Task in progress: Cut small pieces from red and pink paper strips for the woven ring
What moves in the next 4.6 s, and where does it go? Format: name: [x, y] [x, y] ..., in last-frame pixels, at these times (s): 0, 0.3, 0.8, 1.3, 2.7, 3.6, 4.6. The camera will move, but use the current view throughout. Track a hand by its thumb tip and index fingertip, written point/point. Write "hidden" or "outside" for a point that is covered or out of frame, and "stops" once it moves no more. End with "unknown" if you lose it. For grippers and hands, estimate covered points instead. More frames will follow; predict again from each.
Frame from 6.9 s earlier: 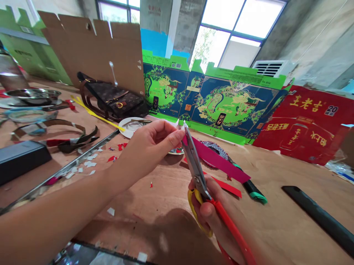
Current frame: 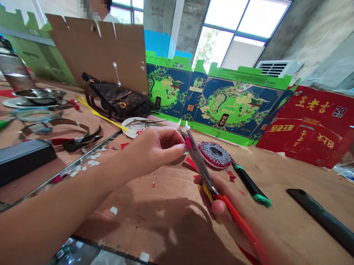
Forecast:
scissors with red and yellow handles: [210, 187] [211, 188] [212, 187] [211, 187] [231, 171] [219, 173] [226, 167]
pink paper strip: [190, 147] [190, 148] [196, 164] [192, 165] [158, 163] [158, 163] [172, 182]
left hand: [188, 150]/[182, 153] [189, 149]/[184, 154] [190, 148]/[186, 154] [187, 148]/[185, 153] [204, 178]/[204, 185] [188, 145]/[183, 149] [161, 175]/[167, 176]
right hand: [216, 201]/[193, 185] [216, 203]/[195, 190] [217, 203]/[197, 188] [216, 199]/[197, 191] [209, 176]/[211, 164] [204, 179]/[205, 164] [210, 172]/[212, 162]

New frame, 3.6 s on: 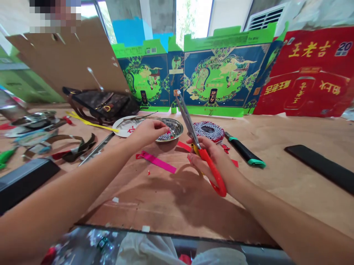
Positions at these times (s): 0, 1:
scissors with red and yellow handles: [200, 149] [204, 142]
left hand: [172, 131]/[169, 135] [154, 164]/[161, 163]
right hand: [185, 157]/[187, 144] [189, 150]/[193, 141]

